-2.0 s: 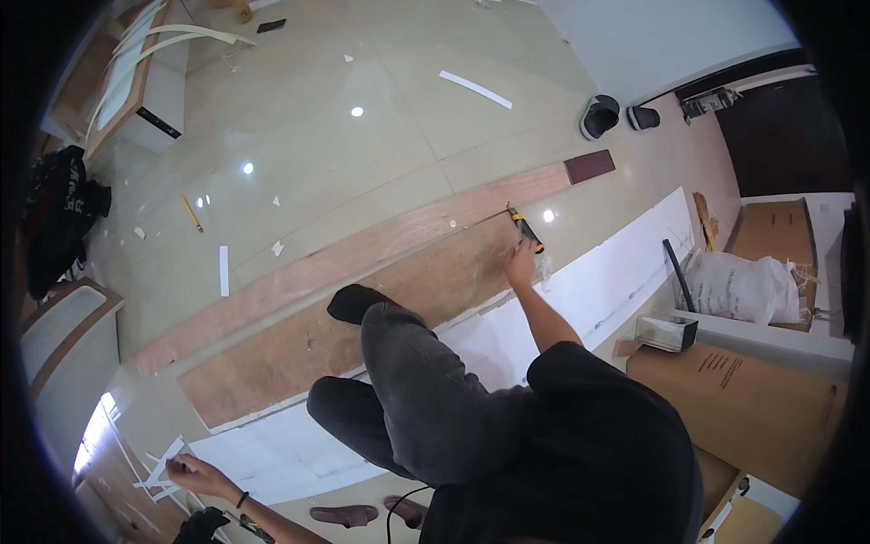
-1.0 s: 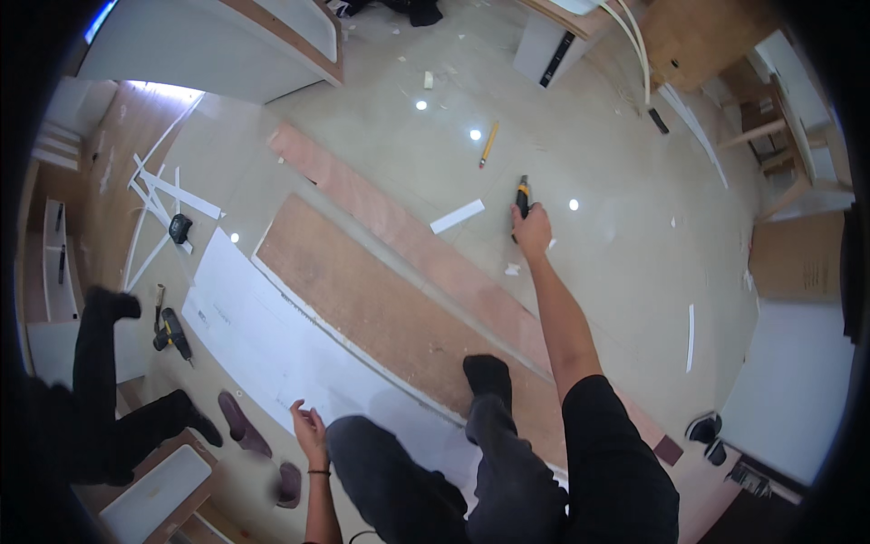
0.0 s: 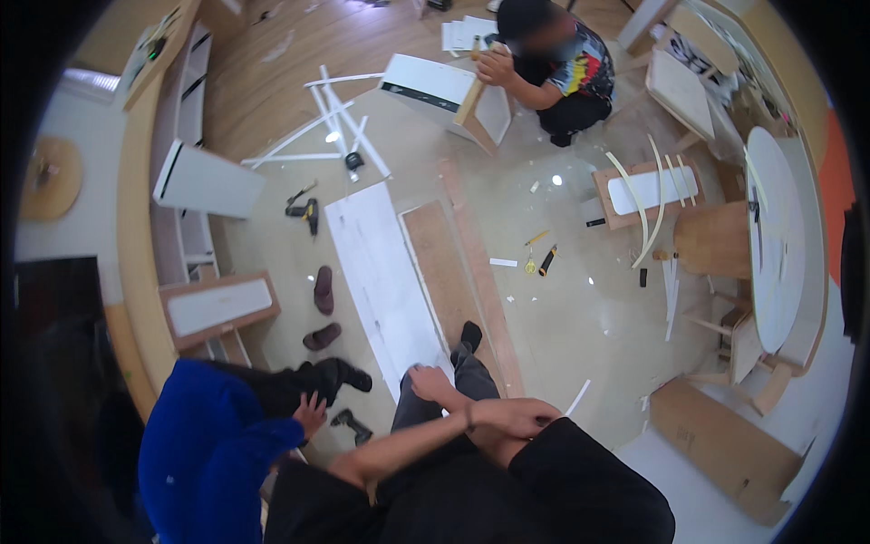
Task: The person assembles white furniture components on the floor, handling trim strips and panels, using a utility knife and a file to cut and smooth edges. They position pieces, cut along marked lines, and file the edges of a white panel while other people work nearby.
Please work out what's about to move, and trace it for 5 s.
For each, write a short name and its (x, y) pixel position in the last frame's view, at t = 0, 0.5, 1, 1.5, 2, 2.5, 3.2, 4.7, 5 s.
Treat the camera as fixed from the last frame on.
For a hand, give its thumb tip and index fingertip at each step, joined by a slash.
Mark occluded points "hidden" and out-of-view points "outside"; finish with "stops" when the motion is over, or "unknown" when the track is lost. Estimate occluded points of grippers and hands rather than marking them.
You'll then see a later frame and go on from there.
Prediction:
black and yellow cordless drill: (307, 214) (307, 214) (307, 214) (307, 214) (307, 214) (307, 214) (309, 199) (386, 18) (397, 20)
chisel with pale handle: (302, 192) (302, 192) (302, 192) (302, 192) (302, 192) (302, 192) (325, 162) (414, 37) (424, 29)
left hand: (548, 444)/(554, 438) (626, 450)/(664, 439) (493, 335)/(569, 330) (378, 38)/(412, 23) (345, 51)/(360, 42) (310, 212)/(299, 224) (329, 209)/(310, 198) (378, 25)/(389, 16) (390, 28)/(401, 19)
right hand: (415, 386)/(415, 378) (378, 344)/(376, 335) (279, 293)/(276, 286) (292, 254)/(291, 251) (327, 217)/(331, 216) (319, 189)/(316, 185) (334, 177)/(340, 176) (403, 44)/(402, 48) (409, 35)/(414, 37)

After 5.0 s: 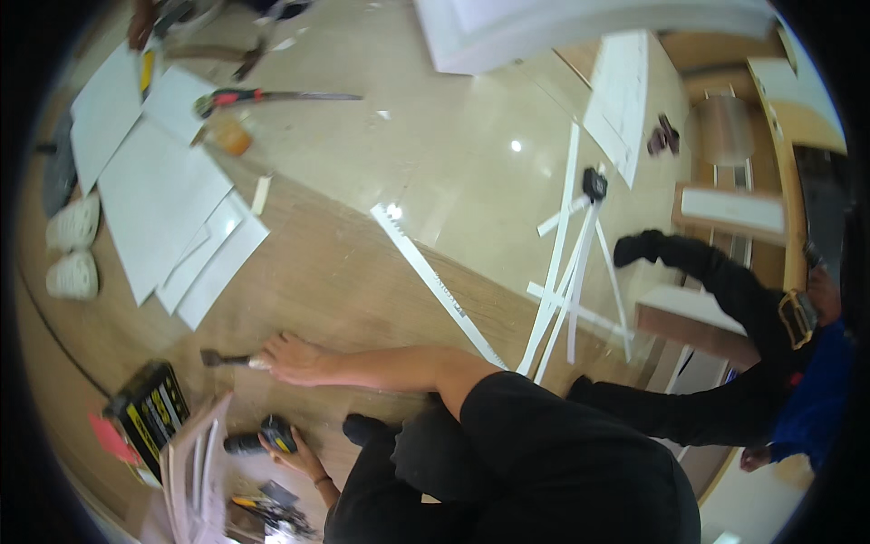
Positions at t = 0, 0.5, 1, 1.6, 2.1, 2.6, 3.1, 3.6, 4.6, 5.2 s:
black and yellow cordless drill: (266, 438) (285, 450) (285, 450) (285, 450) (285, 450) hidden hidden hidden hidden hidden
chisel with pale handle: (235, 360) (244, 376) stops
black tape measure: (594, 184) (594, 184) (588, 180) (591, 200) (265, 314) (249, 362) stops
white trim strip with printed back: (438, 287) (438, 287) (438, 287) (438, 287) (438, 287) (438, 287) (440, 287) (490, 310) (476, 274) (480, 270)
white trim strip: (577, 264) (577, 264) (577, 264) (577, 264) (577, 264) (577, 264) (577, 264) (584, 265) (498, 261) (491, 273)
left hand: (292, 430)/(258, 434) (264, 407)/(228, 416) (129, 326)/(105, 290) (350, 489)/(332, 479) (305, 488)/(291, 476) (302, 398)/(295, 377) (449, 235)/(439, 241) (535, 199)/(518, 216) (488, 197)/(499, 208) (457, 192)/(478, 213)
right hand: (278, 374)/(270, 359) (451, 211)/(446, 196) (571, 184)/(597, 182) (582, 199)/(596, 198) (269, 338)/(262, 298) (389, 300)/(395, 279) (451, 294)/(453, 284) (583, 265)/(586, 260) (510, 331)/(500, 327) (500, 335)/(506, 323)

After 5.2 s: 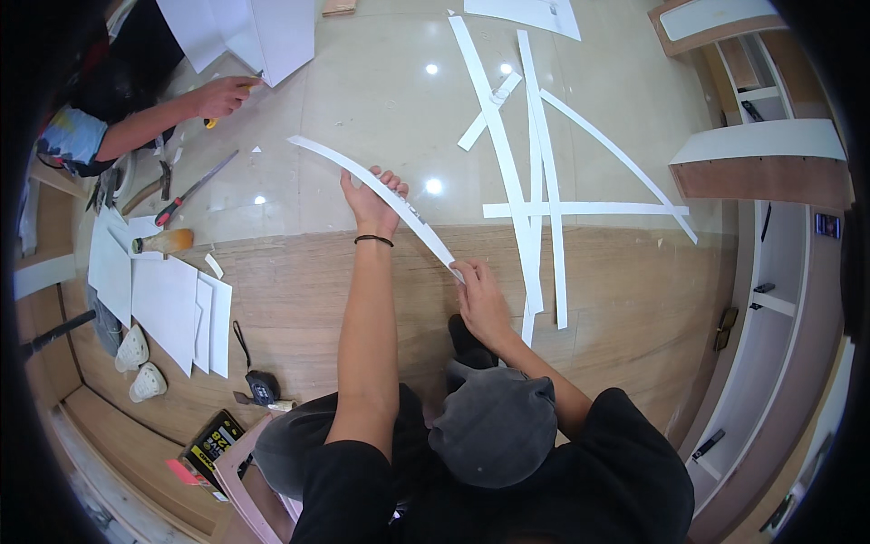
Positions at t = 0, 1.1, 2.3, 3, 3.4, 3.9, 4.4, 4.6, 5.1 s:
white trim strip with printed back: (415, 222) (422, 251) (417, 261) (422, 260) (416, 249) (413, 262) (419, 251) stops
white trim strip: (506, 160) (506, 160) (495, 181) (437, 237) (410, 243) hidden hidden hidden hidden
white trim strip: (551, 177) (551, 177) (551, 177) (551, 177) (551, 177) (551, 177) (517, 212) (434, 218) (421, 247)
left hand: (340, 167)/(375, 171) (357, 185)/(372, 185) (343, 195)/(380, 195) (360, 199)/(378, 191) (350, 199)/(379, 187) (333, 201)/(371, 209) (347, 194)/(393, 190) (355, 187)/(395, 185) (357, 190)/(380, 196)
right hand: (461, 282)/(462, 267) (472, 287)/(469, 258) (505, 192)/(508, 180) (465, 274)/(461, 255) (446, 296)/(444, 264) (533, 220)/(550, 208) (511, 222)/(520, 204) (452, 250)/(451, 227) (479, 314)/(476, 283)

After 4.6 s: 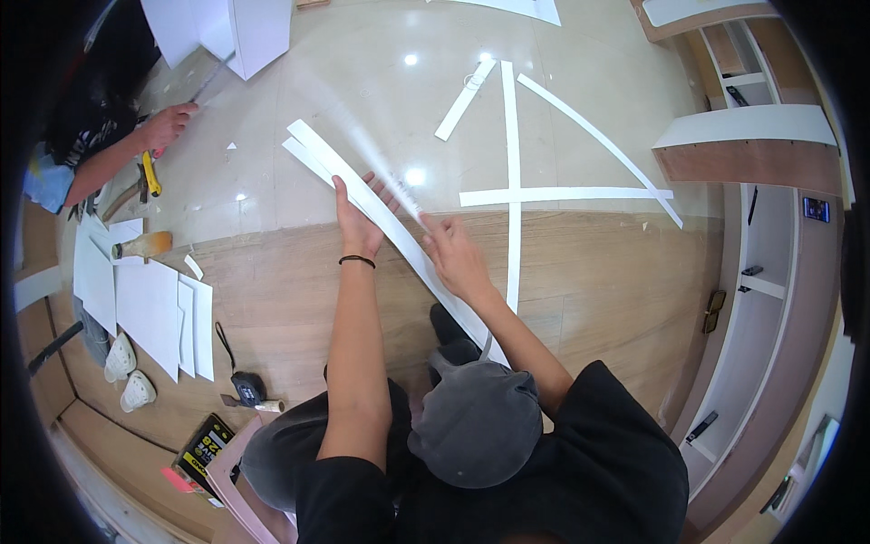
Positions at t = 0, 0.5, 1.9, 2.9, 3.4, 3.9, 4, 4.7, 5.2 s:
white trim strip with printed back: (402, 239) (399, 243) (393, 227) (387, 229) (374, 229) (382, 231) (382, 232) (377, 239) (373, 247)
white trim strip: (412, 207) (400, 237) hidden hidden hidden hidden hidden hidden hidden
white trim strip: (606, 141) (606, 141) (540, 134) (476, 119) hidden hidden hidden hidden hidden
white trim strip: (514, 201) (514, 201) (514, 201) (493, 190) hidden hidden hidden hidden hidden
left hand: (330, 179)/(371, 175) (333, 182)/(357, 188) (348, 182)/(358, 178) (344, 196)/(333, 189) (328, 199)/(340, 185) (331, 203)/(341, 189) (330, 204)/(340, 190) (333, 203)/(338, 192) (336, 209)/(344, 199)
right hand: (431, 239)/(430, 216) (461, 304)/(457, 272) (518, 130)/(542, 123) (475, 120)/(497, 95) (334, 193)/(337, 177) (340, 180)/(343, 172) (338, 181)/(340, 175) (334, 191)/(342, 184) (358, 222)/(353, 219)

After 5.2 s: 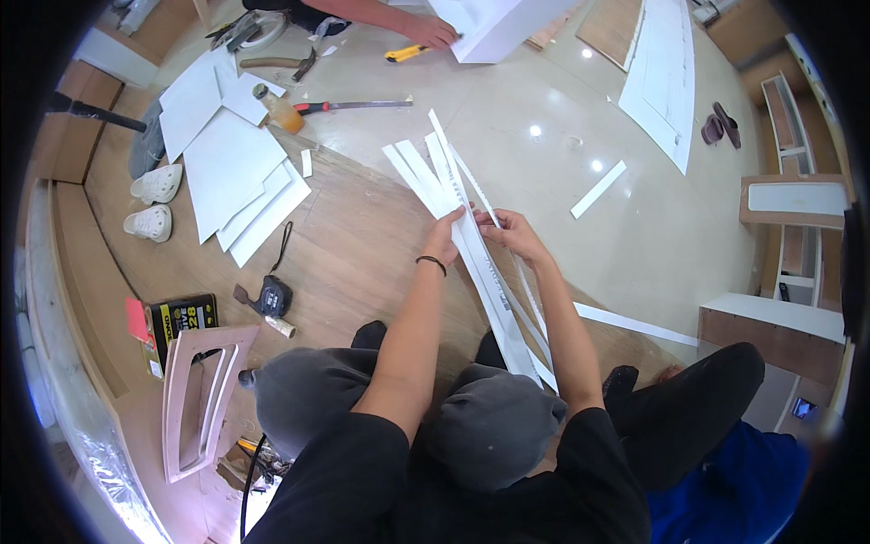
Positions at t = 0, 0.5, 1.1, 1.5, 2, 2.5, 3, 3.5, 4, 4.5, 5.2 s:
white trim strip with printed back: (474, 256) (473, 260) (475, 263) (473, 264) (473, 261) (470, 260) (469, 259) (469, 255) (469, 276) (461, 272) (458, 272)
white trim strip: (632, 324) (632, 324) (632, 324) (632, 324) (632, 324) (632, 324) (632, 324) (632, 324) (632, 324) (617, 318) (577, 276)
left hand: (464, 207)/(470, 205) (458, 206)/(462, 204) (457, 209)/(460, 205) (457, 212)/(463, 208) (457, 209)/(463, 207) (433, 193)/(453, 198) (448, 197)/(460, 198) (429, 191)/(458, 193) (444, 200)/(453, 209) (421, 189)/(434, 198) (407, 191)/(433, 198)
right hand: (481, 228)/(477, 223) (481, 223)/(490, 215) (475, 219)/(479, 216) (484, 212)/(489, 209) (481, 212)/(487, 210) (470, 219)/(476, 212) (467, 226)/(473, 211) (472, 202)/(471, 204) (502, 215)/(502, 198) (570, 313)/(573, 299) (495, 218)/(496, 200)

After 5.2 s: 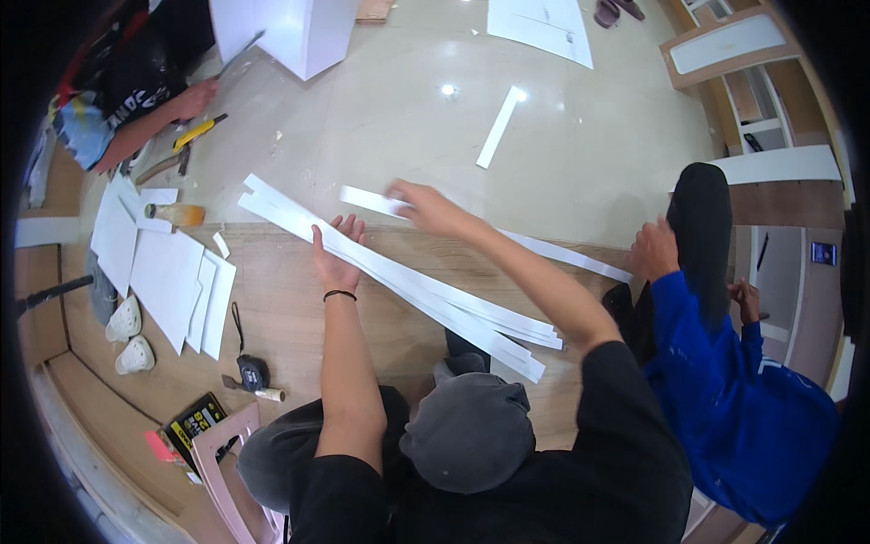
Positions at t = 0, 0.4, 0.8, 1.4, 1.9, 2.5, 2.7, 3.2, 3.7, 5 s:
white trim strip with printed back: (394, 276) (375, 272) (392, 260) (385, 259) (381, 259) (380, 261) (379, 259) (378, 259) (368, 260) (280, 224)
white trim strip: (496, 234) (383, 222) (388, 223) (368, 219) (353, 217) (358, 226) (356, 228) hidden hidden hidden
left hand: (309, 227)/(341, 218) (312, 225)/(326, 216) (347, 219)/(348, 211) (359, 234)/(357, 232) (349, 245)/(355, 238) (353, 251)/(347, 255) (352, 249)/(342, 253) (335, 258)/(346, 250) (326, 259)/(344, 245) (232, 192)/(259, 203)
right hand: (397, 212)/(390, 194) (364, 206)/(365, 183) (382, 221)/(392, 219) (377, 246)/(387, 232) (374, 234)/(378, 224) (370, 246)/(379, 236) (369, 248)/(378, 241) (370, 244)/(377, 239) (365, 254)/(373, 248) (362, 289)/(364, 255)

